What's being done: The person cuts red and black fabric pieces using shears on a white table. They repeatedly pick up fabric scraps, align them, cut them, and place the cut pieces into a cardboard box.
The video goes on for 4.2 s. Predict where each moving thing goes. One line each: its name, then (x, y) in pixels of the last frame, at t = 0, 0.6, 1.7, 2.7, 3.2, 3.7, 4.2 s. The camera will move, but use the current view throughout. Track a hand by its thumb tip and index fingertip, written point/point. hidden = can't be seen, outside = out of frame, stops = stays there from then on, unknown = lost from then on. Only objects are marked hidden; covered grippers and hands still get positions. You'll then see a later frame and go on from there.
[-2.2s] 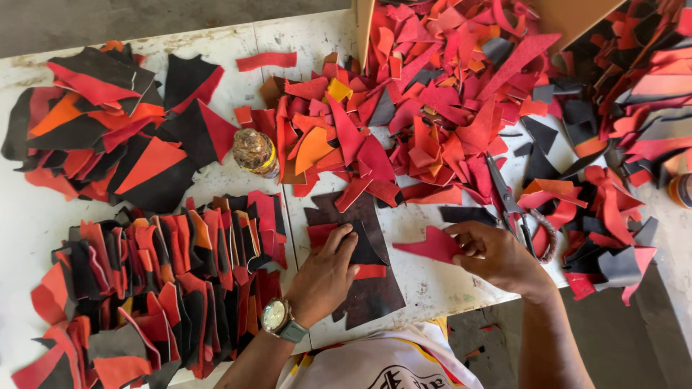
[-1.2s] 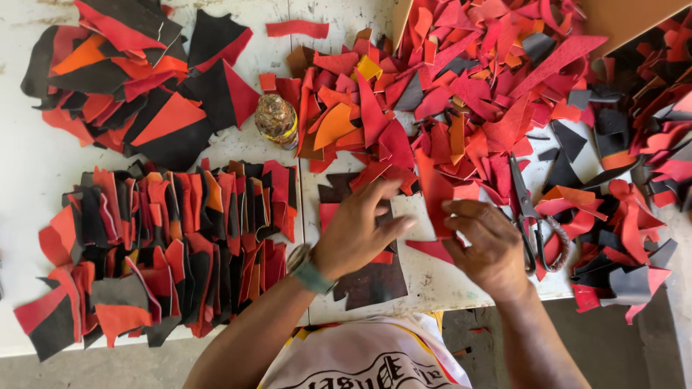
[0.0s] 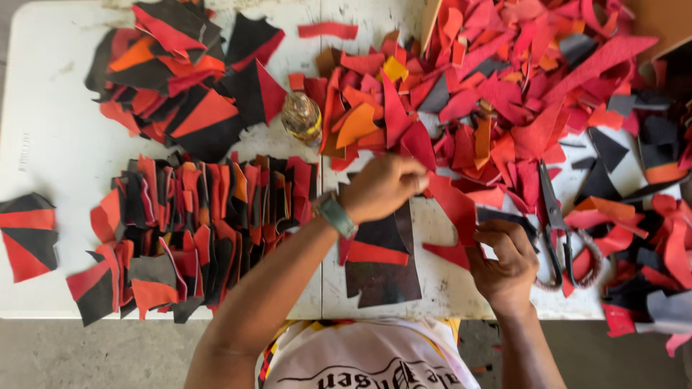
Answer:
orange-red angular scrap: (454, 205) (506, 209) (510, 218) (510, 218) hidden hidden hidden
crimson triangular scrap: hidden hidden hidden (543, 98) (506, 176) (483, 196) (481, 219)
bunch of orange-red and black scraps: hidden hidden hidden hidden (394, 121) (429, 76) (445, 92)
left hand: (427, 182)/(423, 180) (390, 165)/(405, 151) (369, 106)/(357, 96) (433, 156)/(427, 148) (382, 131)/(392, 115) (411, 75)/(422, 59) (432, 77)/(432, 83)
right hand: (471, 240)/(479, 235) (511, 250)/(508, 233) (507, 154)/(525, 130) (538, 113)/(549, 130) (505, 197)/(508, 186) (498, 215)/(496, 205) (514, 209)/(509, 200)

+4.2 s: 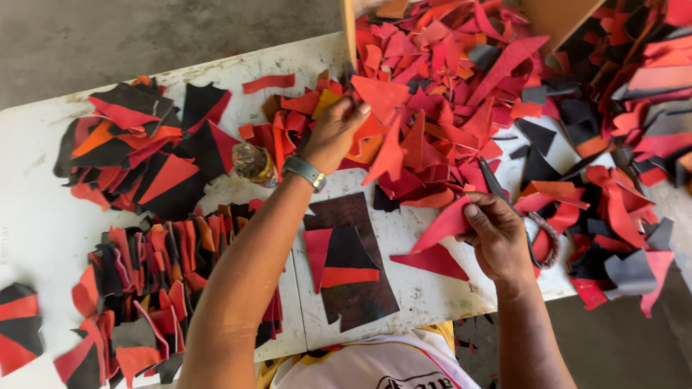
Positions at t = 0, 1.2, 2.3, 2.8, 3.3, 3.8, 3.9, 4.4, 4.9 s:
crimson triangular scrap: (446, 224) (383, 242) (394, 247) (388, 247) (386, 252) (384, 251) (384, 251) (381, 250) (439, 231)
bunch of orange-red and black scraps: (382, 117) (359, 152) stops
left hand: (367, 106)/(370, 111) (365, 279)/(363, 250) (372, 280)/(371, 248) (372, 282)/(370, 244) (372, 282)/(372, 249) (372, 284)/(372, 248) (375, 278)/(372, 251) (388, 279)/(374, 249) (383, 276)/(370, 241)
right hand: (472, 208)/(466, 200) (387, 224)/(391, 211) (403, 224)/(406, 214) (393, 225)/(399, 216) (390, 233)/(396, 225) (391, 231)/(400, 224) (389, 234)/(400, 226) (385, 235)/(395, 225) (445, 219)/(456, 204)

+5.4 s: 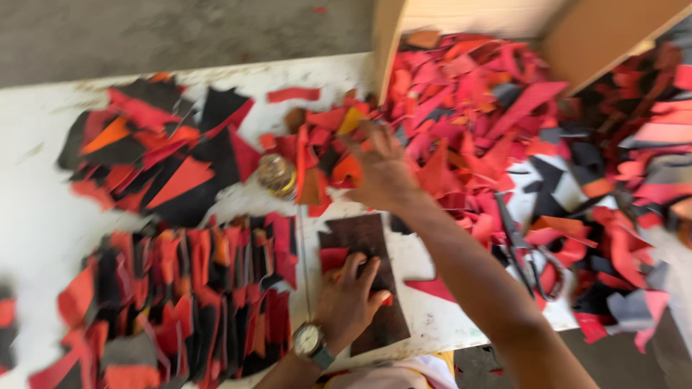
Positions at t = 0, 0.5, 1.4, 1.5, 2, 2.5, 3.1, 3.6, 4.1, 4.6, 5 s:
small bunch of red scraps: (357, 151) (450, 136) (601, 126) (607, 128) hidden hidden hidden hidden hidden hidden hidden
large handful of red and orange scraps: hidden hidden hidden hidden hidden (514, 64) (550, 46) (552, 47) (498, 123) stops
small yellow scrap: (350, 121) (333, 110) (320, 148) stops
left hand: (386, 297)/(375, 261) (385, 297)/(375, 262) (383, 296)/(371, 259) (383, 296)/(371, 259) (382, 299)/(372, 261) (376, 321)/(368, 280) (379, 303)/(369, 264) (384, 297)/(373, 260) (385, 298)/(373, 262) (376, 299)/(365, 261) (369, 298)/(361, 259)
right hand: (348, 197)/(340, 134) (446, 139)/(449, 115) (621, 122)/(582, 103) (628, 120)/(588, 104) (517, 161)/(524, 126) (476, 100)/(508, 44) (537, 67)/(554, 33) (560, 50)/(554, 43) (536, 142)/(530, 96) (584, 115)/(586, 102) (524, 150)/(541, 105)

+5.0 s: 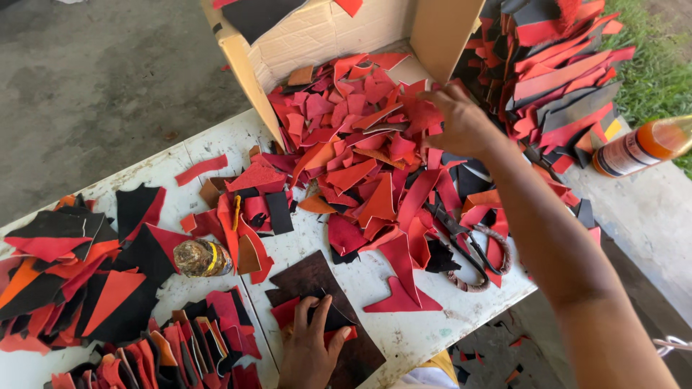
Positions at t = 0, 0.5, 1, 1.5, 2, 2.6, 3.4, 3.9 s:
long tapered red strip: hidden (447, 68) (478, 45) (483, 51) (519, 99) hidden hidden hidden
long curved red scraps: hidden hidden hidden hidden hidden hidden (515, 192) (486, 187)
left hand: (347, 329)/(327, 294) (347, 325)/(327, 290) (352, 321)/(332, 286) (355, 325)/(334, 290) (355, 327)/(333, 294) (351, 323)/(328, 291) (355, 324)/(334, 292) (365, 329)/(342, 297)
right hand: (432, 138)/(426, 95) (469, 85)/(456, 85) (468, 69)/(463, 58) (493, 41)/(477, 47) (521, 99)/(520, 98) (460, 186)/(457, 163) (522, 161)/(535, 150) (308, 161)/(285, 100)

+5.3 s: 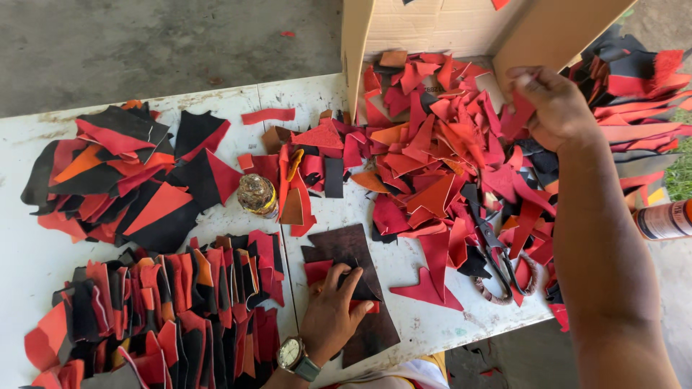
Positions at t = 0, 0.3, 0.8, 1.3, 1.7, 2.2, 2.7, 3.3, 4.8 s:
orange-red wedge-shaped scrap: hidden (453, 121) (446, 134) (493, 148) (386, 283) (372, 283) (393, 275) (374, 283) (370, 283)
left hand: (370, 306)/(357, 270) (371, 306)/(358, 270) (366, 308)/(355, 272) (367, 308)/(357, 271) (366, 316)/(354, 274) stops
right hand: (520, 75)/(508, 76) (442, 128)/(443, 111) (462, 124)/(461, 114) (511, 140)/(505, 130) (397, 277)/(390, 250) (380, 277)/(381, 262) (403, 264)/(394, 245) (382, 275)/(382, 254) (399, 334)/(395, 319)

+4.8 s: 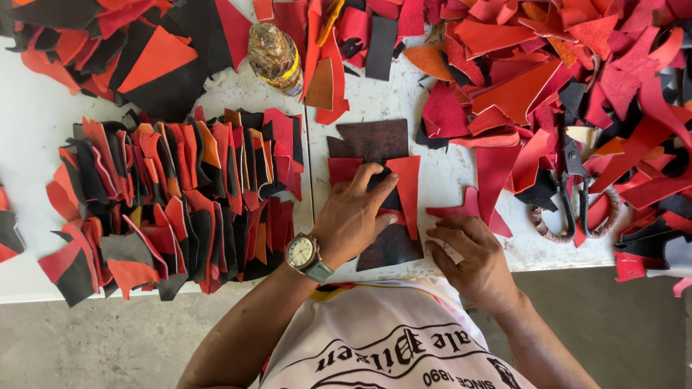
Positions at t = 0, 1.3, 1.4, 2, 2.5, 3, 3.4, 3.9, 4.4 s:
metal shears with wrapped handles: (573, 168) (567, 181) (576, 169) (640, 179) (511, 158) (522, 159) (516, 163) (553, 190) (527, 177)
red and black patchwork piece: (372, 189) (372, 189) (372, 189) (372, 189) (372, 189) (372, 189) (372, 189) (372, 189) (367, 170)
orange-red wedge-shaped scrap: (407, 186) (455, 115) (458, 84) (448, 38) (544, 10) (568, 30) (575, 38) (474, 99) (474, 99)
left hand: (391, 221)/(392, 176) (421, 129)/(418, 118) (428, 118)/(429, 81) (429, 83)/(445, 53) (525, 78)/(543, 31) (539, 93)/(564, 56) (544, 100)/(567, 64) (372, 141)/(366, 122) (359, 207)/(366, 191)
right hand: (429, 245)/(429, 229) (556, 209)/(574, 204) (558, 209)/(557, 210) (575, 205)/(574, 203) (474, 176)/(475, 176) (486, 171)/(478, 178) (478, 177)/(473, 195) (528, 209)/(518, 227) (481, 196)/(483, 203)

